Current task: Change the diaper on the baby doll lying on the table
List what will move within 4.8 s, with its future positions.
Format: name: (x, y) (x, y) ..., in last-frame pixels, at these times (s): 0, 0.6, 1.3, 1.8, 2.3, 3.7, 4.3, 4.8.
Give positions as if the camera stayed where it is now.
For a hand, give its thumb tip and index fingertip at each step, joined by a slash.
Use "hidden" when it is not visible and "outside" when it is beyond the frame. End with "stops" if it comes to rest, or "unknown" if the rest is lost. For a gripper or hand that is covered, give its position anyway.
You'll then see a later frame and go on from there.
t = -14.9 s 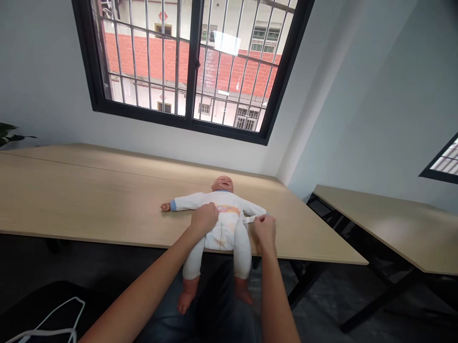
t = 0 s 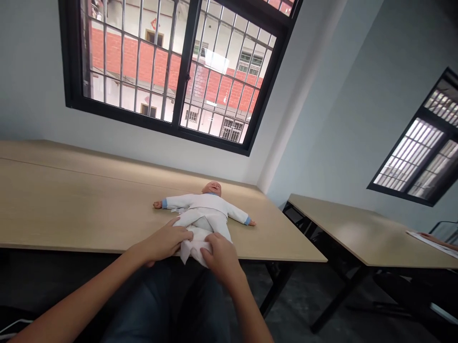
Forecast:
white diaper with orange print: (197, 243) (202, 221) (200, 225) (199, 227) stops
left hand: (183, 242)/(187, 247) (193, 211)/(198, 212) unknown
right hand: (203, 250)/(205, 244) (222, 229)/(214, 227) unknown

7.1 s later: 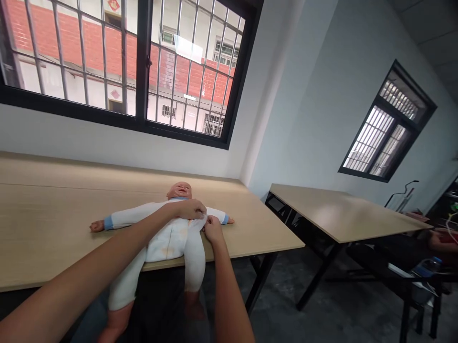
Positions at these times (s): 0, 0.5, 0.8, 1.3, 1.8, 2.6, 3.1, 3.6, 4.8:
left hand: (202, 217)/(202, 219) (203, 214)/(201, 217) (202, 217)/(202, 219) (201, 223)/(199, 223) (199, 223)/(199, 222) (198, 223)/(199, 222) (198, 225)/(199, 222) (197, 222)/(198, 222) (132, 222)/(130, 222)

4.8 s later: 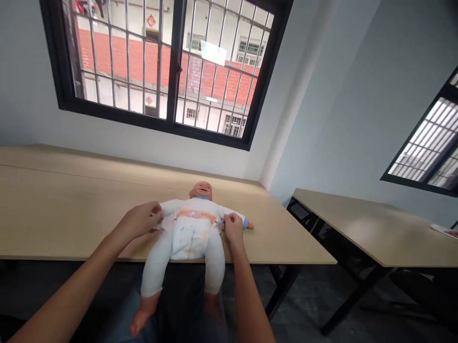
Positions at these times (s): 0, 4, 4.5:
left hand: (162, 215)/(160, 215) (191, 215)/(188, 213) (191, 221)/(188, 212)
right hand: (226, 214)/(226, 220) (194, 213)/(196, 209) (199, 212)/(198, 212)

